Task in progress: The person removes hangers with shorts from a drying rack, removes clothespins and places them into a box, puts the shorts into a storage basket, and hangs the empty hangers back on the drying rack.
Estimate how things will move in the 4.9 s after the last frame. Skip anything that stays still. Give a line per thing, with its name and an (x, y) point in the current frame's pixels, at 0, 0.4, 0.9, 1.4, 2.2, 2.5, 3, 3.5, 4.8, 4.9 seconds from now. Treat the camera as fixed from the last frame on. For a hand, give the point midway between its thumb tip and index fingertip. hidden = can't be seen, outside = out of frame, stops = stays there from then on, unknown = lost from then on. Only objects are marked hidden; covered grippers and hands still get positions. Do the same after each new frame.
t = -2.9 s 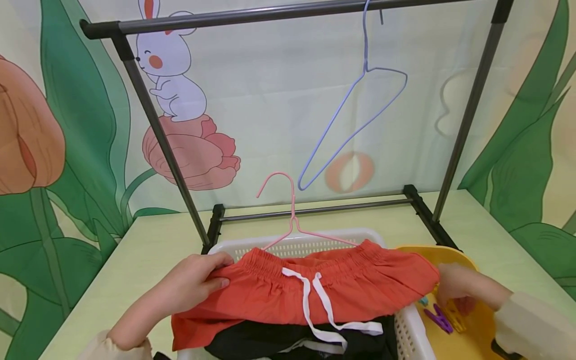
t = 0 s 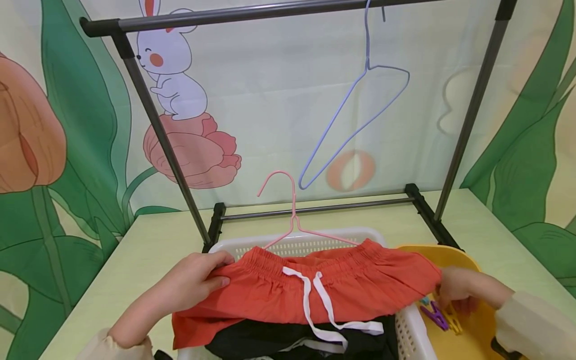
pink wire hanger: (295, 233) (295, 233) (295, 233) (295, 233) (295, 233) (296, 234) (296, 235) (293, 233) (278, 229) (277, 228)
left hand: (233, 265) (234, 265) (233, 265) (233, 266) (232, 266) (232, 266) (234, 266) (242, 262) (256, 235) (256, 234)
right hand: (416, 286) (411, 273) (403, 253) (388, 243) (368, 239) (360, 242) (356, 245) (354, 242) (347, 237) (346, 238)

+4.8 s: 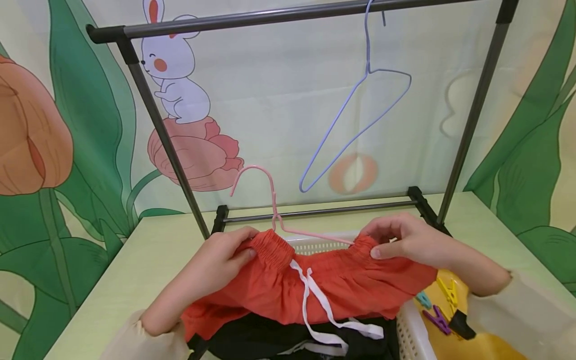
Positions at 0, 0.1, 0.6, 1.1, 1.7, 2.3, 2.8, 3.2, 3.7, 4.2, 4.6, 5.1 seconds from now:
pink wire hanger: (280, 231) (278, 230) (277, 232) (272, 230) (268, 226) (264, 221) (263, 221) (264, 221) (257, 218) (258, 219) (254, 213) (254, 214)
left hand: (258, 238) (258, 237) (257, 238) (253, 235) (249, 230) (245, 228) (244, 228) (244, 228) (240, 227) stops
right hand: (348, 240) (347, 240) (351, 245) (372, 247) (392, 244) (402, 246) (390, 242) (394, 252) (406, 260) (407, 263) (405, 267) (391, 272)

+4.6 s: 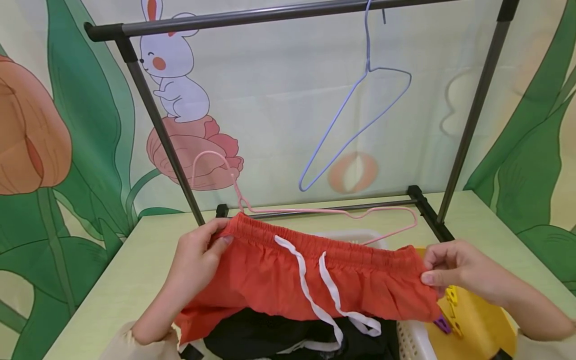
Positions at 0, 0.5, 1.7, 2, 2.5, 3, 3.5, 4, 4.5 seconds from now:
red shorts with white drawstring: (301, 276) (297, 277) (290, 282) (291, 283) (295, 284) (299, 285) (302, 288) stops
pink wire hanger: (253, 213) (253, 213) (279, 220) (284, 222) (291, 225) (299, 226) (310, 230) (319, 234) (322, 234)
left hand: (235, 224) (236, 224) (258, 232) (263, 234) (269, 236) (277, 237) (287, 240) (294, 244) (293, 242)
right hand: (404, 267) (390, 272) (361, 288) (361, 287) (367, 254) (374, 225) (359, 224) (346, 226) (346, 225)

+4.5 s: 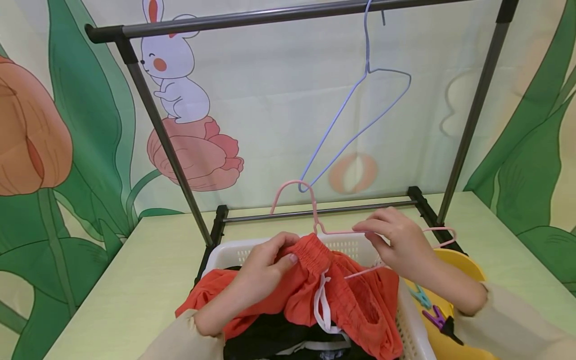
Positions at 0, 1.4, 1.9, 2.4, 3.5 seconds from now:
red shorts with white drawstring: (303, 291) (300, 295) (297, 298) stops
pink wire hanger: (322, 235) (367, 228) (389, 222) (411, 210) (452, 187)
left hand: (293, 243) (271, 249) (253, 254) (244, 261) (229, 274)
right hand: (346, 226) (387, 214) (406, 207) (425, 200) (466, 182)

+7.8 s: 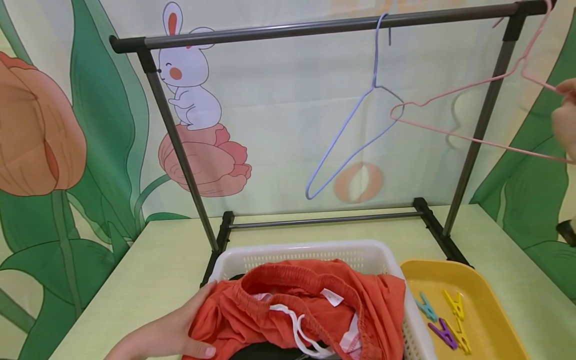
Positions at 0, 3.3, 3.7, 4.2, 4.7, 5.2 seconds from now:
red shorts with white drawstring: (301, 309) (319, 310) (319, 310) (318, 310) (317, 310) (312, 311)
pink wire hanger: hidden (518, 92) (511, 95) (502, 97) stops
left hand: (220, 293) (264, 335) (263, 335) (258, 330) (254, 315) (248, 283)

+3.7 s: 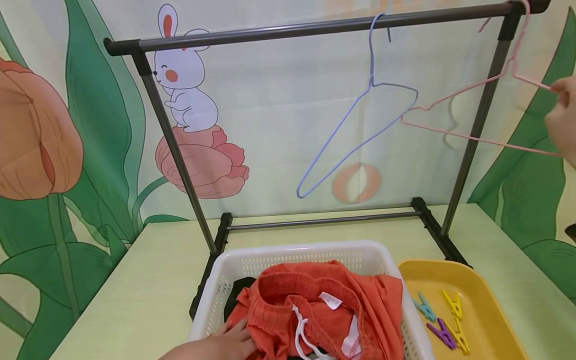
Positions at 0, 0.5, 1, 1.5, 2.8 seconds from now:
pink wire hanger: (507, 94) (498, 96) stops
left hand: (261, 337) (256, 332) (251, 318) (245, 285) (278, 299)
right hand: (522, 101) (521, 113) (520, 114) (489, 120) (352, 249)

